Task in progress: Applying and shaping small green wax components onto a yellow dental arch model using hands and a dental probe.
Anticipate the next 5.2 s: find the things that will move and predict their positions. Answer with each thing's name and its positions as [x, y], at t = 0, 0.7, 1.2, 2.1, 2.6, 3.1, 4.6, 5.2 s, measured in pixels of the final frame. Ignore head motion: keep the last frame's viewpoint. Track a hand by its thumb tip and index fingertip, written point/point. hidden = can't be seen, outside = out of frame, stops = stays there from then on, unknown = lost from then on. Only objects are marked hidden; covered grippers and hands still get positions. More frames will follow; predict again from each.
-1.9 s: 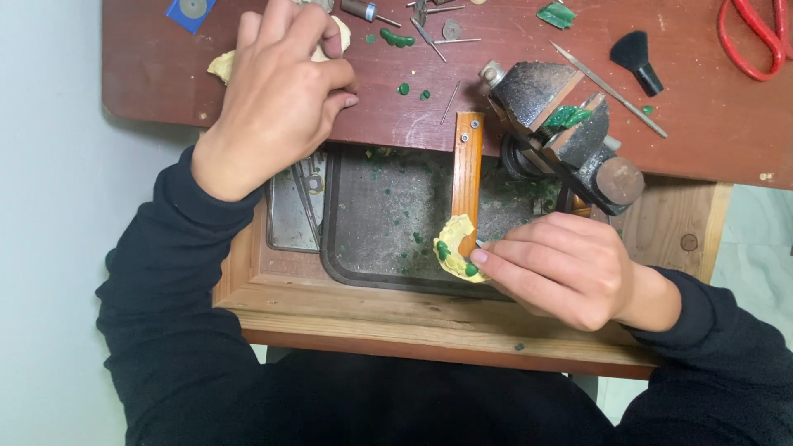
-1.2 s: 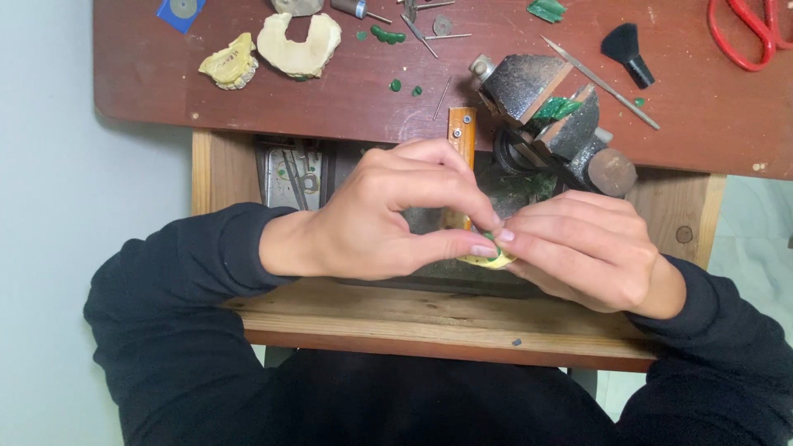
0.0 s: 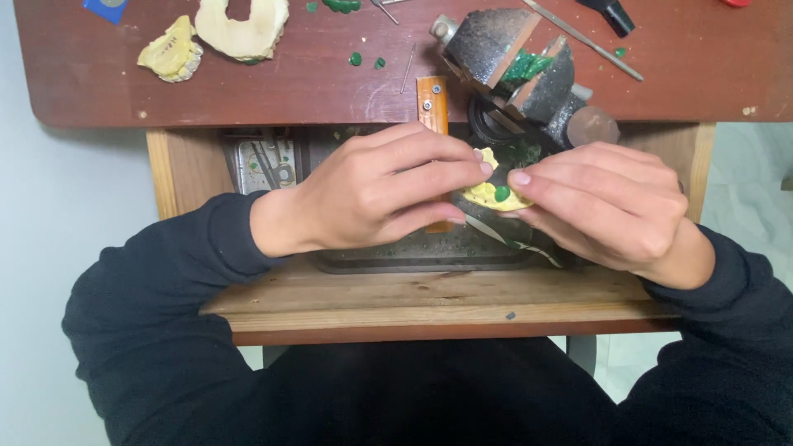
yellow dental arch model with green wax teeth: [492, 191] [474, 187] [476, 197] [472, 202] [466, 206] [455, 190] [446, 198] [428, 213]
small green wax tooth: hidden hidden hidden hidden hidden [472, 183] hidden [465, 205]
left hand: [463, 210]/[478, 173] [442, 187]/[458, 166] [449, 196]/[461, 179] [446, 196]/[458, 184] [442, 208]/[458, 183] [424, 195]/[439, 180] [425, 214]/[421, 219] [405, 271]/[441, 260]
right hand: [515, 206]/[517, 181] [548, 191]/[541, 188] [537, 191]/[535, 192] [522, 235]/[525, 233] [506, 220]/[513, 201] [461, 197]/[473, 136] [459, 218]/[470, 183] [469, 211]/[459, 210]

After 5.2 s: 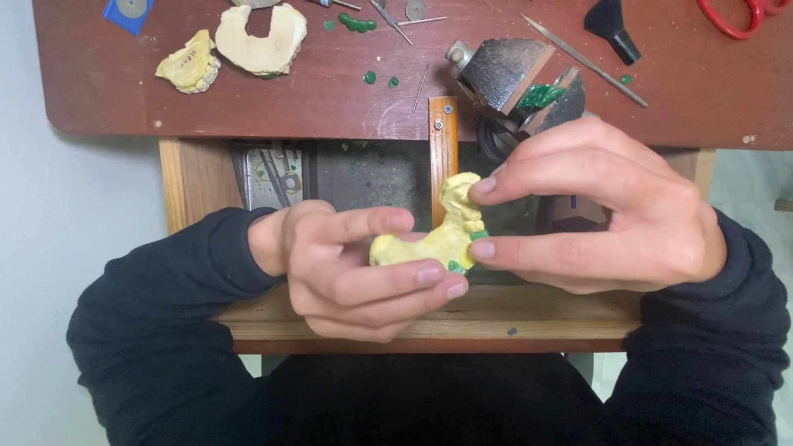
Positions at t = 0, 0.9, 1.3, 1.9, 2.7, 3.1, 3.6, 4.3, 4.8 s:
yellow dental arch model with green wax teeth: [442, 239] [435, 270] [439, 271] [451, 255] [454, 260] [463, 260] [474, 266] [462, 253] [466, 239]
small green wax tooth: [480, 234] [485, 255] [489, 275] [479, 270] [472, 250] [473, 251] [469, 259] [460, 266] [455, 270]
left hand: [418, 296]/[453, 284] [413, 264]/[449, 315] [421, 290]/[435, 311] [416, 293]/[418, 302] [407, 261]/[404, 273] [441, 275]/[433, 261] [436, 273]/[445, 255] [434, 261]/[431, 268] [433, 270]/[434, 275]
right hand: [483, 240]/[473, 239] [479, 276]/[489, 208] [487, 286]/[498, 224] [477, 268]/[500, 198] [474, 258]/[474, 223] [465, 273]/[475, 228] [460, 286]/[476, 243] [467, 259]/[475, 249] [492, 270]/[482, 267]

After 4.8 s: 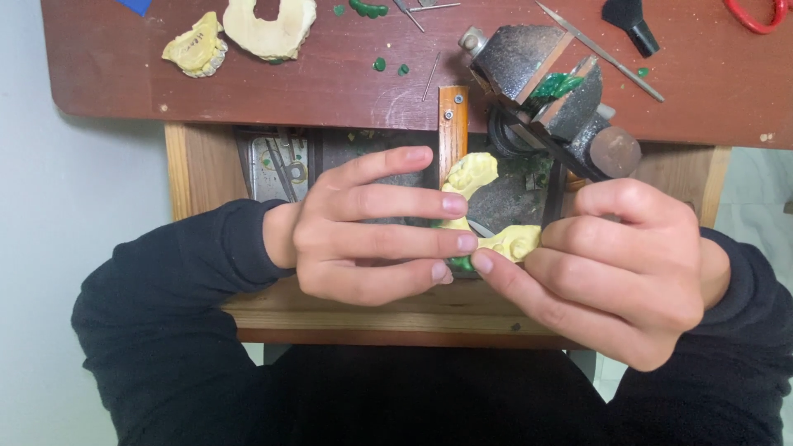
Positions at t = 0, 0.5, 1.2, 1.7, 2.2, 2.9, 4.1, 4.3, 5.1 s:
yellow dental arch model with green wax teeth: [477, 233] [479, 233] [478, 236] [478, 242] [468, 258] [433, 241] [475, 223] [478, 222] [483, 252]
small green wax tooth: [465, 264] [465, 257] [463, 261] [473, 260] [472, 258] hidden [470, 233] [472, 233] [489, 244]
left hand: [442, 263]/[443, 269] [438, 256]/[456, 244] [438, 259]/[459, 246] [457, 281]/[465, 244] [454, 269]/[459, 241] [381, 31]/[367, 37] [469, 241]/[457, 226] [473, 240]/[462, 229] [467, 271]/[472, 239]
right hand: [503, 264]/[492, 262] [495, 256]/[493, 258] [500, 257]/[487, 255] [520, 255]/[496, 247] [490, 243]/[480, 220] [469, 247]/[464, 242] [516, 213]/[487, 203] [523, 213]/[490, 201] [496, 247]/[497, 210]

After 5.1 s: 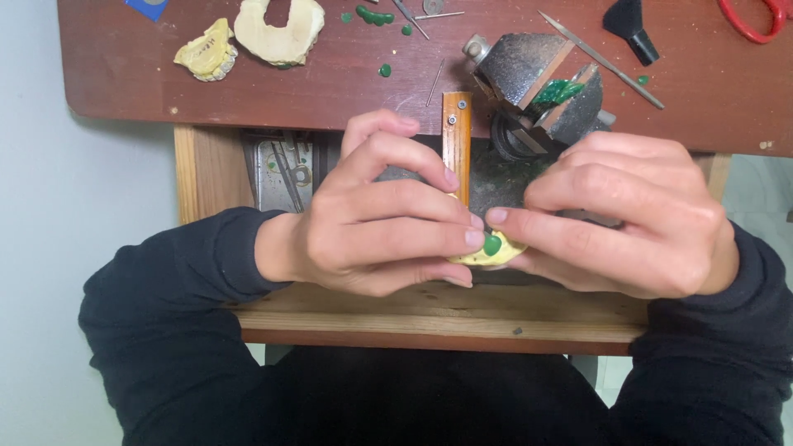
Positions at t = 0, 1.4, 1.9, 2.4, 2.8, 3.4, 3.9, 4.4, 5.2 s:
yellow dental arch model with green wax teeth: [486, 251] [485, 269] [485, 268] [488, 268] [488, 275] [489, 248] [480, 232] [473, 233] [469, 238]
small green wax tooth: [492, 244] [477, 290] hidden hidden hidden [481, 274] [487, 256] [490, 245] [489, 249]
left hand: [470, 271]/[475, 239] [441, 286]/[445, 299] [428, 243]/[400, 309] [435, 249]/[377, 304] [441, 251]/[412, 333] [455, 269]/[427, 295] [457, 271]/[434, 193] [459, 271]/[415, 253] [460, 284]/[408, 247]
right hand: [499, 247]/[500, 211] [491, 280]/[562, 303] [491, 275]/[559, 307] [497, 289]/[567, 307] [501, 280]/[550, 297] [500, 265]/[557, 276] [498, 234]/[548, 242] [487, 250]/[512, 189] [491, 250]/[514, 171]

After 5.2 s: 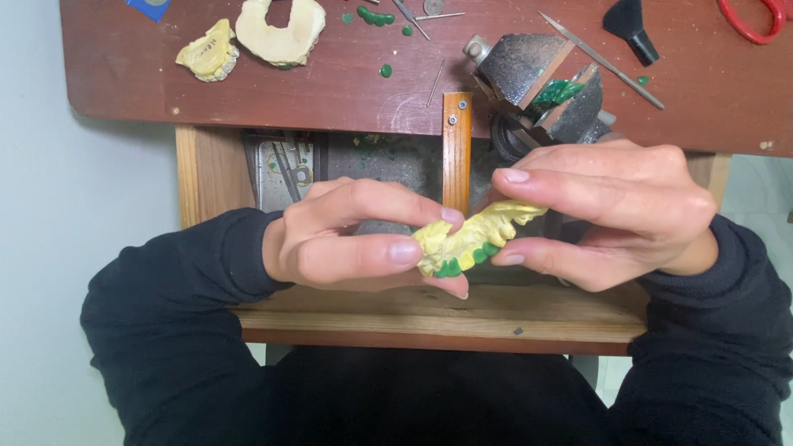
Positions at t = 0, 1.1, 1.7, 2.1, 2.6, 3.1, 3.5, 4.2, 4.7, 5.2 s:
yellow dental arch model with green wax teeth: [471, 238] [463, 261] [467, 276] [460, 281] [458, 281] [456, 288] [463, 282] [459, 249] [461, 269] [471, 269]
small green wax tooth: [491, 249] [493, 267] [492, 258] [498, 265] [501, 266] [501, 270] [501, 258] [493, 236] [498, 241] [494, 221]
left hand: [462, 284]/[410, 247] [403, 276]/[433, 256] [443, 323]/[426, 342] [425, 311]/[391, 333] [382, 318]/[389, 327] [391, 320]/[390, 335] [415, 333]/[411, 342] [405, 278]/[405, 284] [431, 334]/[429, 345] [473, 351]/[468, 356]
right hand: [492, 250]/[516, 172] [497, 279]/[501, 184] [511, 267]/[509, 194] [515, 279]/[500, 193] [520, 283]/[504, 202] [502, 289]/[501, 210] [507, 271]/[492, 201] [505, 252]/[477, 160] [508, 250]/[505, 164] [501, 241]/[526, 194]

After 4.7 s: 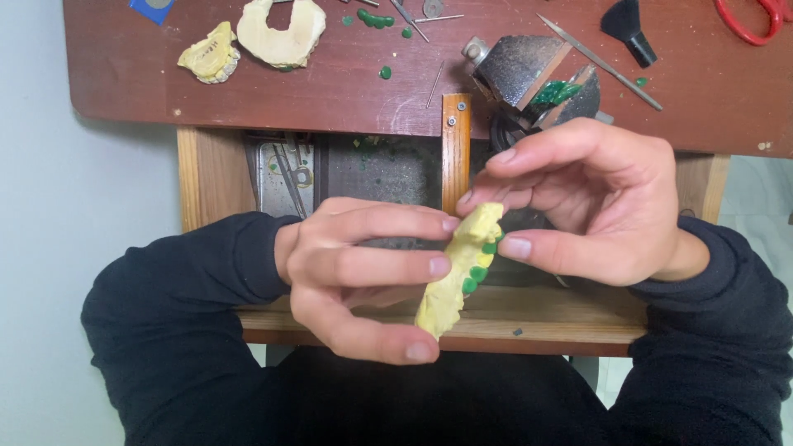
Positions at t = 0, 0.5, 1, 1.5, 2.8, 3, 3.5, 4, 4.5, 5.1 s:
yellow dental arch model with green wax teeth: [458, 268] [469, 267] [459, 258] [469, 240] [464, 250] [464, 248] [464, 255] [471, 257] [478, 262] [468, 249]
small green wax tooth: [496, 239] [492, 220] [480, 220] [468, 192] [475, 220] [474, 219] [472, 212] [474, 207] [477, 213] [478, 215]
left hand: [429, 332]/[426, 342] [471, 349]/[465, 353] [433, 240]/[404, 220] [456, 236]/[449, 193] [453, 231]/[459, 223] [454, 233]/[459, 222] [457, 246]/[451, 205] [456, 250]/[456, 194] [460, 256]/[458, 199] [448, 240]/[457, 190]
right hand: [506, 249]/[502, 163] [499, 240]/[524, 193] [477, 236]/[522, 206] [483, 214]/[495, 188] [490, 224]/[500, 200] [497, 219]/[498, 199] [498, 216]/[504, 202] [493, 215]/[496, 209] [487, 223]/[481, 215] [492, 223]/[485, 228]

